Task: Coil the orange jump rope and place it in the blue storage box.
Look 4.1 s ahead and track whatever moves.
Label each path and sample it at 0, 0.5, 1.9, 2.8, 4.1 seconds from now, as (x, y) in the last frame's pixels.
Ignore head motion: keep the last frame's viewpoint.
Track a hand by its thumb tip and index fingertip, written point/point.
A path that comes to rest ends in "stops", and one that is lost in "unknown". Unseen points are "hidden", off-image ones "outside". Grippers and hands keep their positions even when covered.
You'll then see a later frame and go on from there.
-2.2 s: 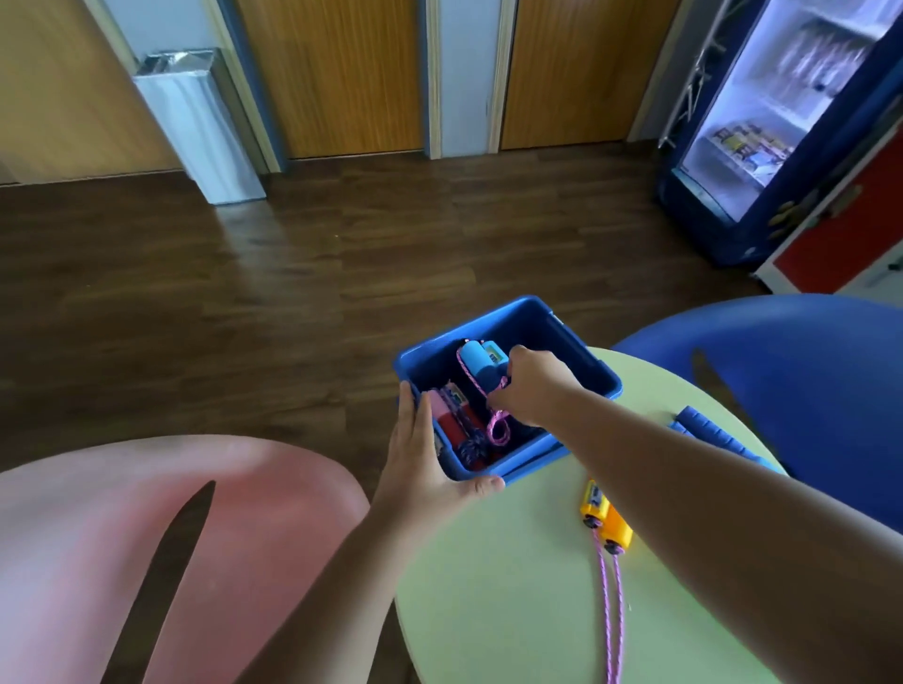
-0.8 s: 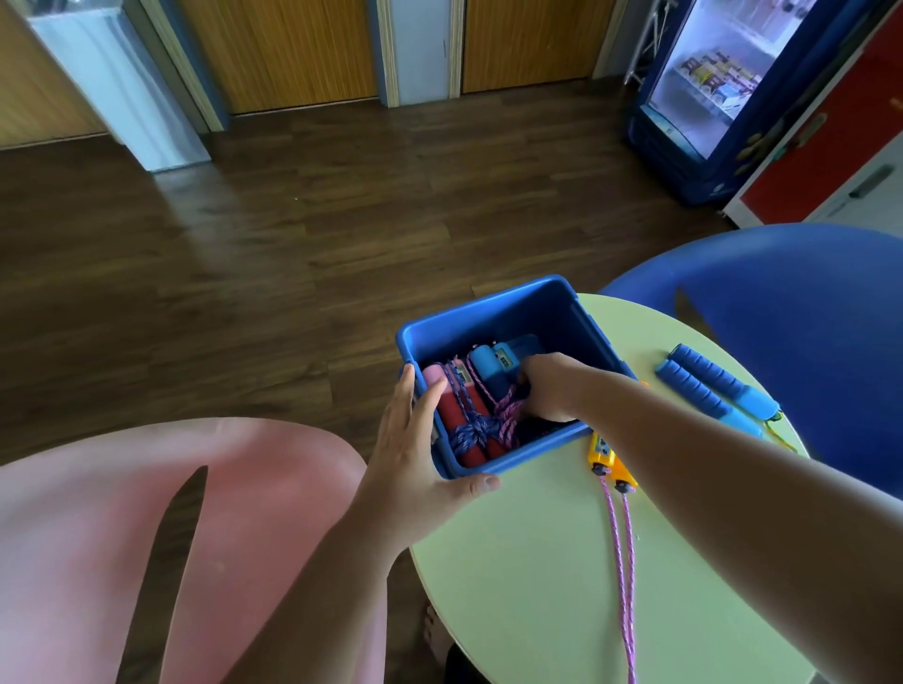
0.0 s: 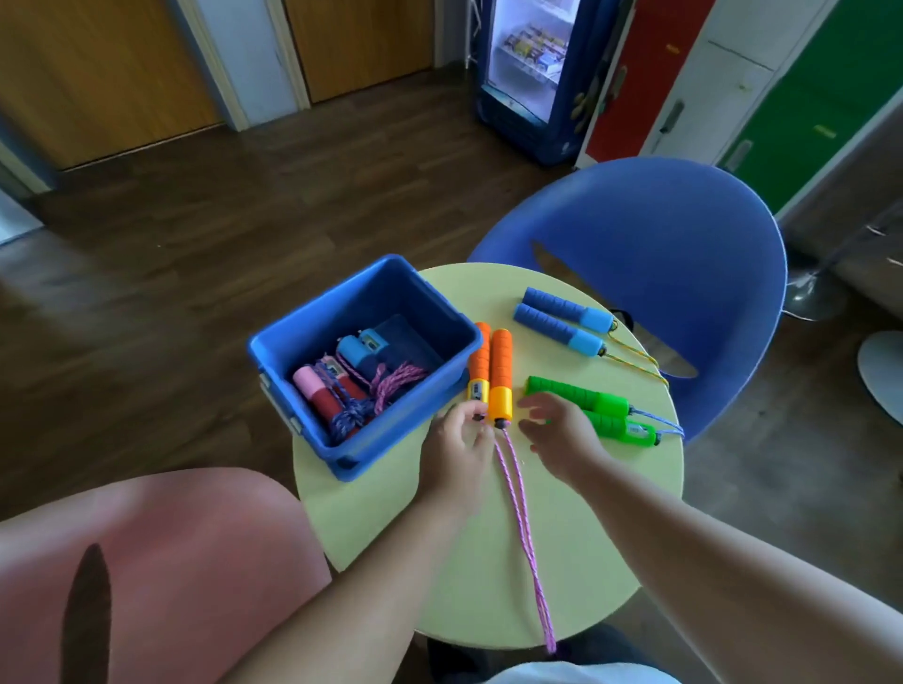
orange-handled jump rope with pink cord: (491, 381) (503, 378) (551, 639) outside (836, 681)
left hand: (488, 431)/(492, 411) (498, 413)/(494, 400) (565, 683)/(504, 632) outside/(673, 680) (737, 674)/(746, 673)
right hand: (522, 425)/(514, 408) (513, 416)/(494, 403) outside/(594, 650) (750, 566)/(721, 484) (821, 566)/(813, 572)

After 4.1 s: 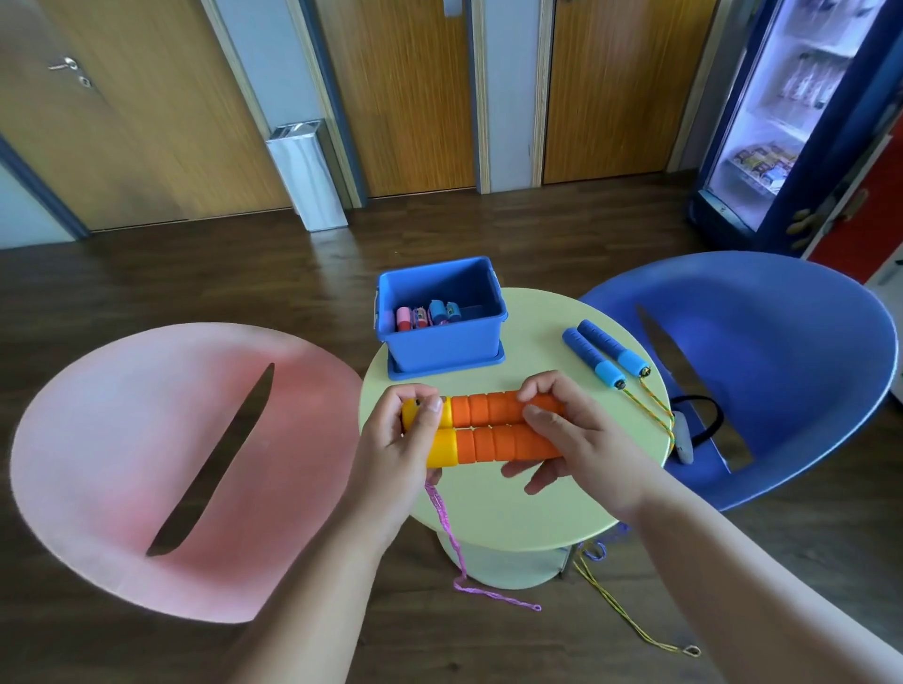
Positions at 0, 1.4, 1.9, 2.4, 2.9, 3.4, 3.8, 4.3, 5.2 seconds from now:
orange-handled jump rope with pink cord: (480, 429) (447, 394) (452, 402) (479, 389) (416, 465) (425, 468) (456, 460) (506, 358) (459, 427)
left hand: (433, 395)/(437, 396) (468, 440)/(480, 446) (476, 435)/(469, 455) (516, 525)/(506, 547) (428, 332)/(417, 360) (483, 318)/(460, 341) (495, 323)/(495, 322) (525, 424)/(543, 446) (476, 293)/(489, 323)
right hand: (529, 406)/(520, 403) (473, 408)/(485, 384) (480, 414)/(487, 398) (509, 402)/(518, 385) (435, 467)/(467, 452) (473, 439)/(451, 400) (504, 435)/(504, 425) (547, 351)/(546, 340) (498, 404)/(493, 358)

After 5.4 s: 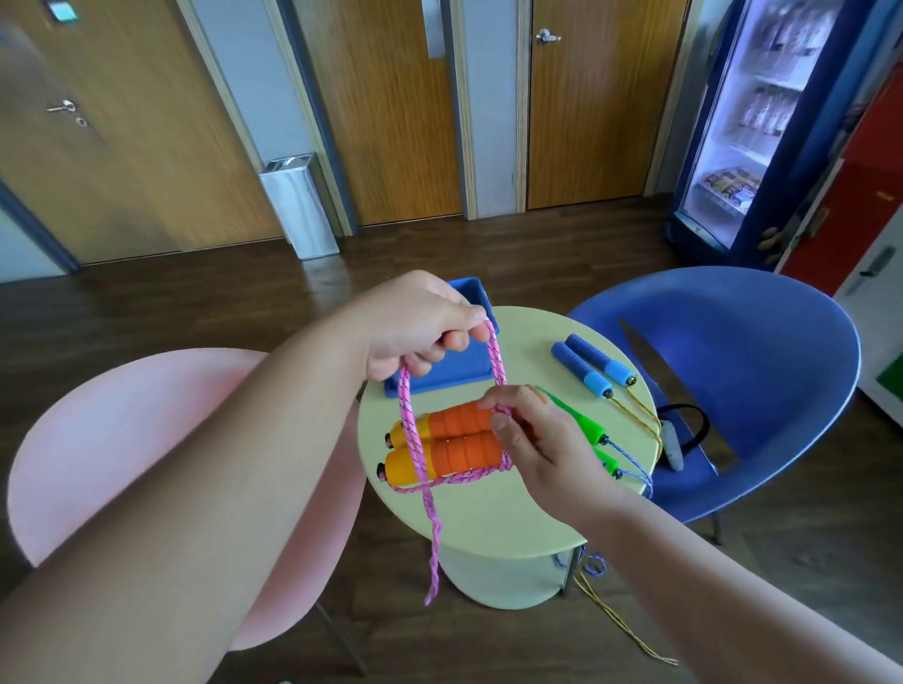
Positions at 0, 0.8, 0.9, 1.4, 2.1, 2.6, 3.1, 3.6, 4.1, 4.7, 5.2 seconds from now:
orange-handled jump rope with pink cord: (457, 443) (456, 405) (464, 391) (482, 439) (462, 461) (487, 357) (497, 395) (511, 410) (484, 418) (469, 449) (495, 335)
left hand: (475, 315)/(477, 341) (472, 444)/(460, 458) (526, 486)/(516, 512) (502, 339)/(488, 359) (485, 298)/(479, 320) (534, 421)/(537, 449) (566, 462)/(539, 472) (525, 392)/(515, 407) (489, 347)/(488, 352) (488, 338)/(514, 335) (528, 433)/(543, 454)
right hand: (496, 413)/(478, 404) (515, 373)/(501, 373) (513, 359)/(501, 360) (523, 407)/(510, 410) (493, 430)/(485, 416) (532, 337)/(530, 330) (529, 373)/(529, 370) (474, 441)/(505, 380) (493, 429)/(517, 386) (500, 436)/(492, 408) (526, 336)/(531, 317)

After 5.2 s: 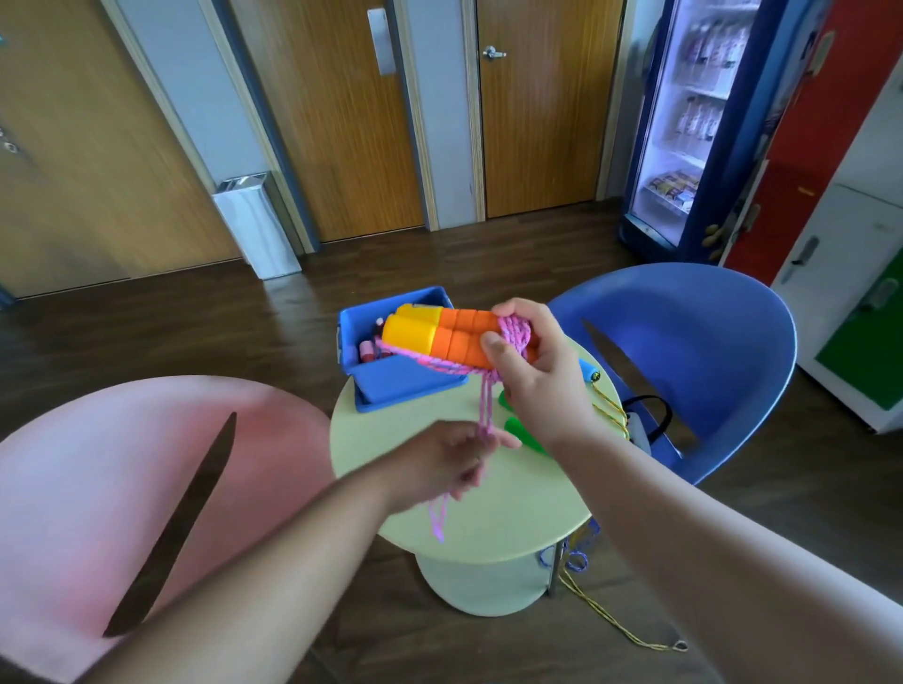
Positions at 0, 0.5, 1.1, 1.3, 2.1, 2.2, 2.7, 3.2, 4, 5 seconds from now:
orange-handled jump rope with pink cord: (459, 340) (465, 403) (462, 398) (449, 378) (427, 364) (437, 367) (441, 396) (438, 391) (432, 393) (417, 418)
left hand: (498, 434)/(514, 453) (437, 337)/(440, 376) (369, 397)/(381, 410) (369, 411)/(386, 426) (465, 436)/(486, 453) (419, 427)/(434, 421) (379, 341)/(392, 376) (384, 360)/(390, 380) (371, 373)/(389, 377) (376, 410)/(366, 404)
right hand: (488, 338)/(491, 320) (473, 410)/(488, 381) (487, 392)/(494, 369) (479, 366)/(483, 349) (459, 347)/(464, 329) (465, 351)/(470, 330) (497, 344)/(482, 358) (489, 331)/(481, 357) (404, 472)/(421, 468) (508, 427)/(502, 428)

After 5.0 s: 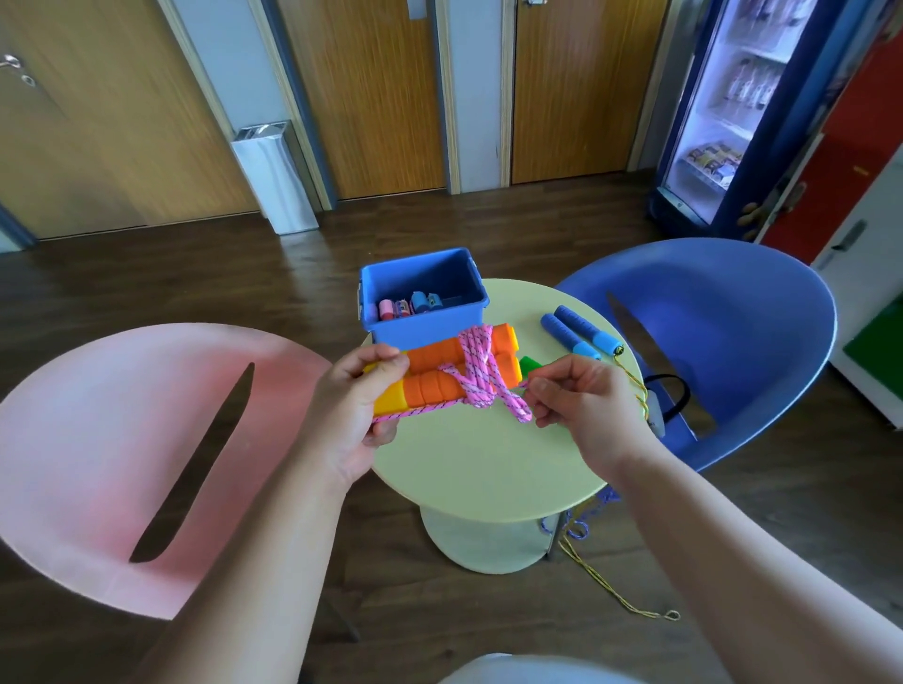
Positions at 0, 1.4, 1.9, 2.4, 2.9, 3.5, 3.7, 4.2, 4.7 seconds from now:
orange-handled jump rope with pink cord: (444, 375) (471, 386) (488, 397) (471, 395) (441, 407) (397, 407) (405, 364) (439, 282) (411, 260)
left hand: (403, 364)/(395, 357) (437, 368)/(436, 368) (437, 355)/(447, 372) (415, 379)/(416, 375) (390, 373)/(388, 358) (370, 379)/(368, 377) (385, 339)/(386, 339) (419, 266)/(421, 258) (380, 254)/(382, 248)
right hand: (536, 390)/(531, 391) (547, 357)/(566, 360) (545, 344)/(536, 360) (534, 348)/(500, 373) (506, 371)/(486, 370) (448, 377)/(437, 373) (417, 353)/(428, 347) (455, 284)/(456, 280) (445, 241)/(446, 242)

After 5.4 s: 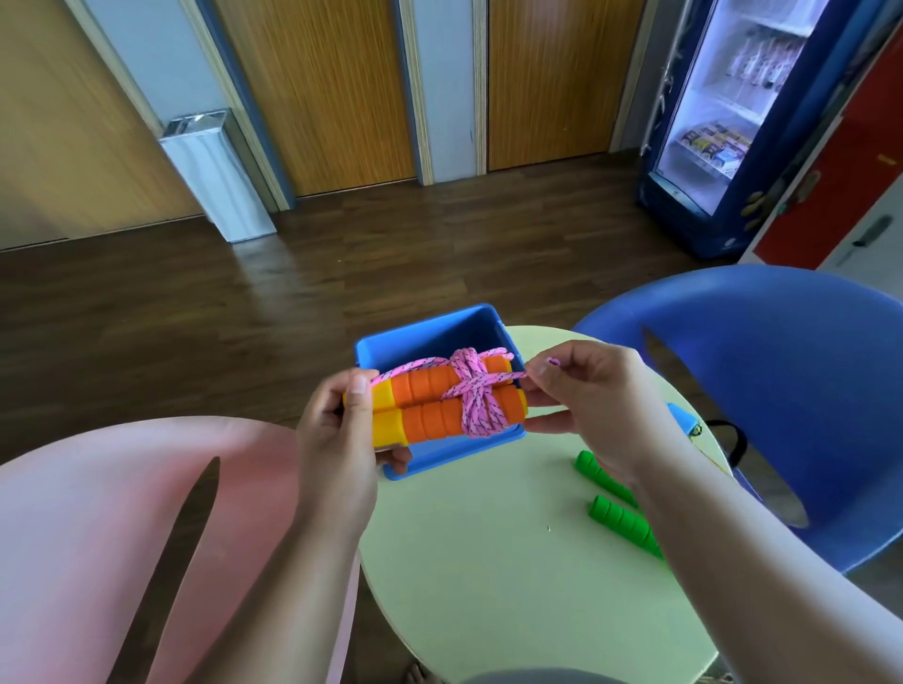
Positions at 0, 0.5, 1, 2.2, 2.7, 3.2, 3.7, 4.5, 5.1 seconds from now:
orange-handled jump rope with pink cord: (447, 401) (433, 391) (461, 404) (466, 416) (455, 382) (478, 391) (489, 392) (479, 400) (505, 434)
left hand: (357, 374)/(378, 380) (361, 382)/(390, 396) (385, 371)/(407, 383) (397, 386)/(407, 390) (394, 362)/(402, 374) (406, 360)/(436, 377) (429, 379)/(429, 367) (422, 386)/(426, 371) (468, 411)/(465, 401)
right hand: (538, 365)/(528, 379) (522, 386)/(517, 389) (481, 436)/(474, 345) (485, 378)/(462, 376) (550, 350)/(529, 350) (561, 371)/(548, 368) (556, 363)/(569, 372) (583, 362)/(573, 361) (575, 422)/(562, 422)

